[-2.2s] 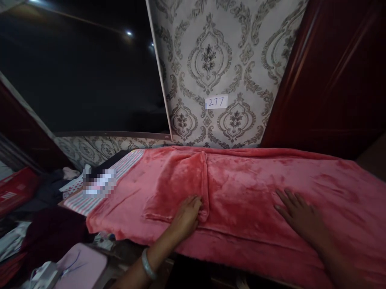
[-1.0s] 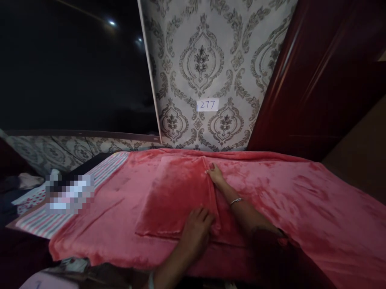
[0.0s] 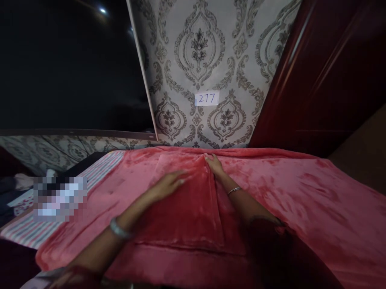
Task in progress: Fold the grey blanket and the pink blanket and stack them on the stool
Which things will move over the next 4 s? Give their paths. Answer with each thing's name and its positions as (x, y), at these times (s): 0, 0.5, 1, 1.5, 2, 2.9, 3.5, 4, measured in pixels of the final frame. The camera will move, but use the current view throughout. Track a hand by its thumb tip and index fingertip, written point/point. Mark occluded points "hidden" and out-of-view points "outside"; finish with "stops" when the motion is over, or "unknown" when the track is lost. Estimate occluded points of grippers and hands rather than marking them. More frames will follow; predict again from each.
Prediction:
pink fleece blanket: (224, 201) (222, 205) (221, 207) (229, 210) (235, 198) (232, 199) (229, 195) (229, 195)
left hand: (185, 181)/(190, 175) (179, 165)/(175, 159) (179, 165)/(175, 158) (180, 164)/(176, 157) (182, 166)/(178, 160) (181, 209)/(180, 190) (180, 215)/(179, 191) (179, 173)/(179, 165)
right hand: (205, 158)/(210, 154) (208, 164)/(209, 155) (206, 159)/(206, 158) (208, 167)/(211, 161) (213, 191)/(219, 177) (217, 224)/(216, 193) (188, 216)/(195, 192) (189, 176)/(193, 163)

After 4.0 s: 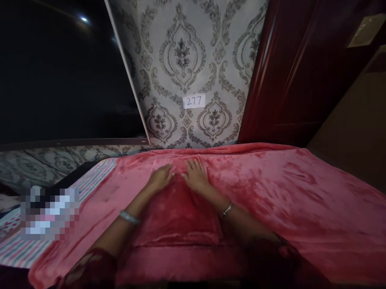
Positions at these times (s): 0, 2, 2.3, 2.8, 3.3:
pink fleece blanket: (220, 193) (220, 193) (227, 191) (236, 188) (244, 185)
right hand: (183, 177)/(185, 164) (308, 186)/(307, 175) unknown

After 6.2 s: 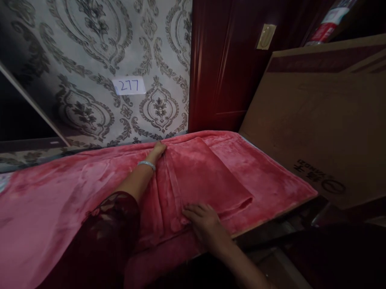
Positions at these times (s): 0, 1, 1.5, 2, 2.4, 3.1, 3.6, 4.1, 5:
right hand: (192, 216)/(180, 211) (233, 183)/(228, 176) (206, 144)/(204, 144) (198, 140)/(198, 140) (198, 141)/(199, 141) (177, 171)/(176, 159) (165, 222)/(169, 195) (171, 225)/(164, 209) (202, 168)/(203, 155)

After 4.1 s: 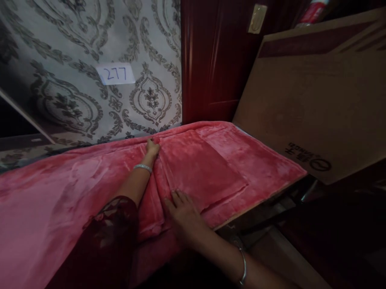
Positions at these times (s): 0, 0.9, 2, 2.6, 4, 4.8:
pink fleece blanket: (160, 178) (159, 185) (159, 185) (159, 185) (162, 188) (164, 188)
right hand: (171, 216)/(163, 202) (198, 158)/(199, 146) (173, 175)/(173, 161) (155, 219)/(152, 201) (145, 182)/(147, 160) (135, 197)/(140, 170)

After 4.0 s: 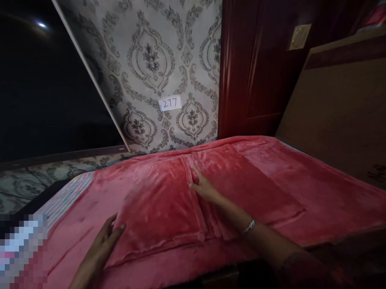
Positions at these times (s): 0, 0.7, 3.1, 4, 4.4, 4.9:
left hand: (121, 220)/(115, 213) (179, 268)/(189, 247) (119, 251)/(121, 228) (144, 231)/(139, 211) (146, 231)/(140, 210) (141, 235)/(140, 218)
right hand: (188, 186)/(189, 167) (184, 196)/(185, 175) (157, 180)/(155, 168) (173, 234)/(171, 207) (179, 253)/(172, 222) (191, 239)/(178, 229)

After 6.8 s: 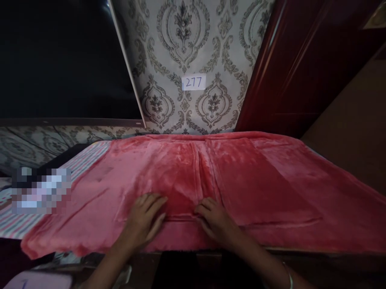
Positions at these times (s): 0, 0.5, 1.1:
pink fleece blanket: (208, 175) (210, 182) (212, 184)
left hand: (162, 213)/(168, 200) (171, 209)/(182, 193) (174, 204)/(174, 178)
right hand: (200, 213)/(194, 215) (197, 147)/(196, 142) (194, 145)/(193, 146)

